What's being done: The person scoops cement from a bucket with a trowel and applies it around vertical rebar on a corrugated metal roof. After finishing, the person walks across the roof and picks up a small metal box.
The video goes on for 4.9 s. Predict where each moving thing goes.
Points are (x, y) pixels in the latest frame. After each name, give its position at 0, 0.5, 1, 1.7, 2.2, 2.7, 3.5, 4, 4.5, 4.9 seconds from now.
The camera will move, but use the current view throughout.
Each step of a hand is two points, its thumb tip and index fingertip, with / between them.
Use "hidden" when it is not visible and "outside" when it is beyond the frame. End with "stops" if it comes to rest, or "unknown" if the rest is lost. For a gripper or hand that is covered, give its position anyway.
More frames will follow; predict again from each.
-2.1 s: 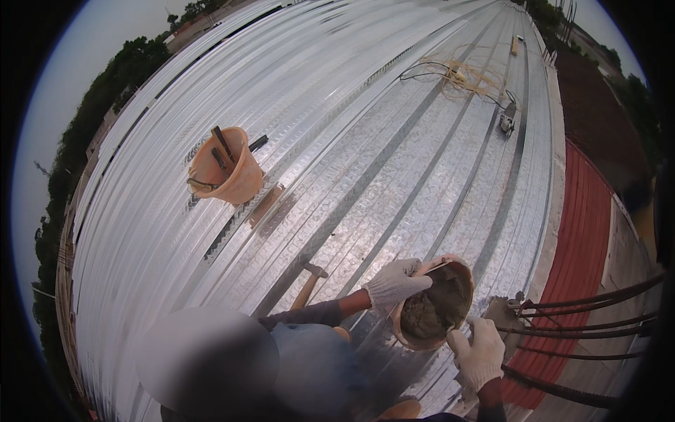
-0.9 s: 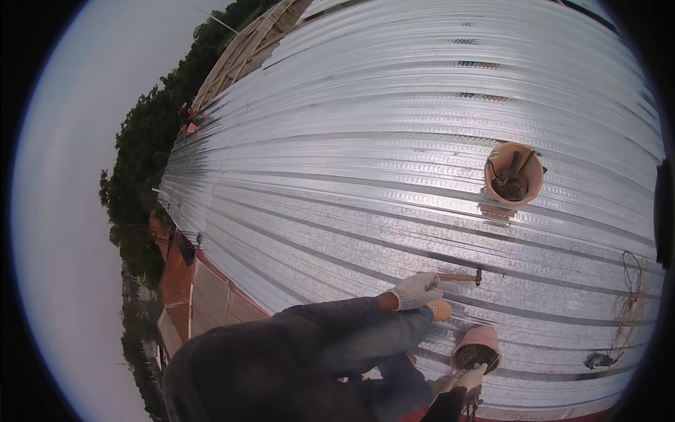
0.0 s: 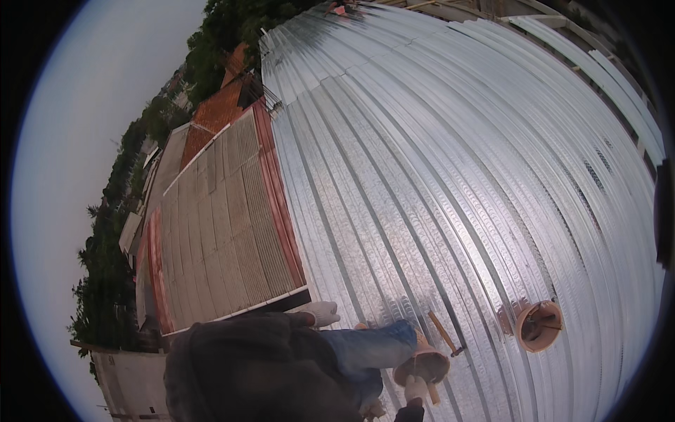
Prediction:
pink cement bucket: (422, 368) (441, 378) (466, 377) (470, 372) (470, 372) hidden hidden hidden hidden hidden
wooden-handled trowel: (432, 391) (450, 404) (475, 395) (481, 392) (481, 392) hidden hidden hidden hidden hidden
left hand: (337, 320)/(331, 315) (318, 318)/(308, 314) (317, 305)/(311, 304) (332, 333)/(325, 333) (307, 345)/(296, 343) (398, 317)/(385, 324) (377, 198)/(376, 210) (370, 172)/(373, 183) (324, 149)/(326, 158) (314, 113)/(310, 127)
right hand: (412, 376)/(412, 380) (437, 382)/(435, 387) (449, 385)/(451, 388) (463, 388)/(464, 389) outside (570, 306)/(565, 308) (520, 210)/(522, 219) (465, 137)/(470, 147) (379, 69)/(382, 76) (360, 60)/(364, 65)

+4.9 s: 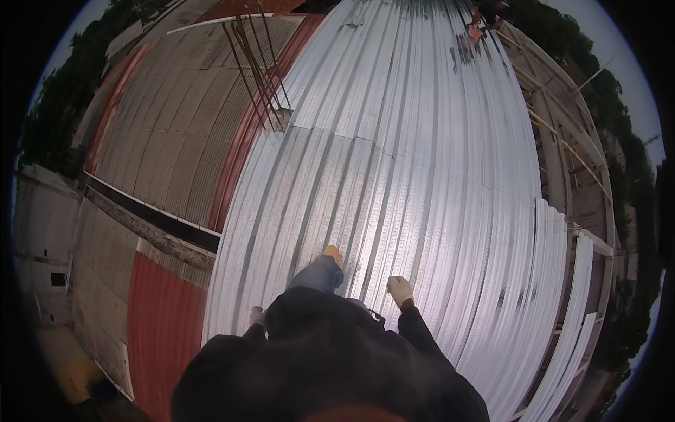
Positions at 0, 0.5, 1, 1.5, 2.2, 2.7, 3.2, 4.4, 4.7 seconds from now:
wide corrugated metal piece: hidden (349, 26) (349, 26) (349, 26) (349, 26) (349, 26) (349, 26) (355, 21) (367, 10)
left hand: (274, 303)/(261, 303) (306, 147)/(299, 152) (303, 128)/(299, 135) (309, 87)/(304, 94) (341, 28)/(331, 33) (366, 8)/(362, 12) (375, 21)/(372, 24) (368, 15)/(365, 19) (352, 18)/(352, 22)
right hand: (391, 278)/(388, 281) (406, 235)/(403, 245) (427, 96)/(426, 102) (410, 62)/(409, 69) (405, 64)/(408, 73) (397, 11)/(402, 16) (357, 16)/(361, 19) (355, 16)/(358, 20) (369, 4)/(371, 9)

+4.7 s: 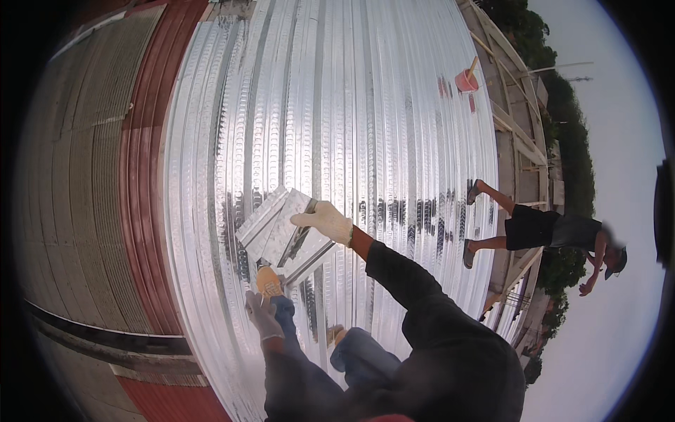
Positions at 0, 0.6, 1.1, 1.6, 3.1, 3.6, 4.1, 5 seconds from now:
wide corrugated metal piece: (285, 235) (420, 319) (447, 320) (474, 336) outside outside outside outside
narrow metal strip: (298, 234) (458, 302) (503, 342) (505, 346) outside outside outside outside
left hand: (254, 291)/(258, 291) (407, 327)/(401, 328) (449, 331)/(431, 324) (478, 341)/(469, 334) outside outside outside outside
right hand: (292, 221)/(297, 219) (473, 299)/(466, 295) (519, 337)/(510, 338) (510, 347)/(501, 345) outside outside outside outside

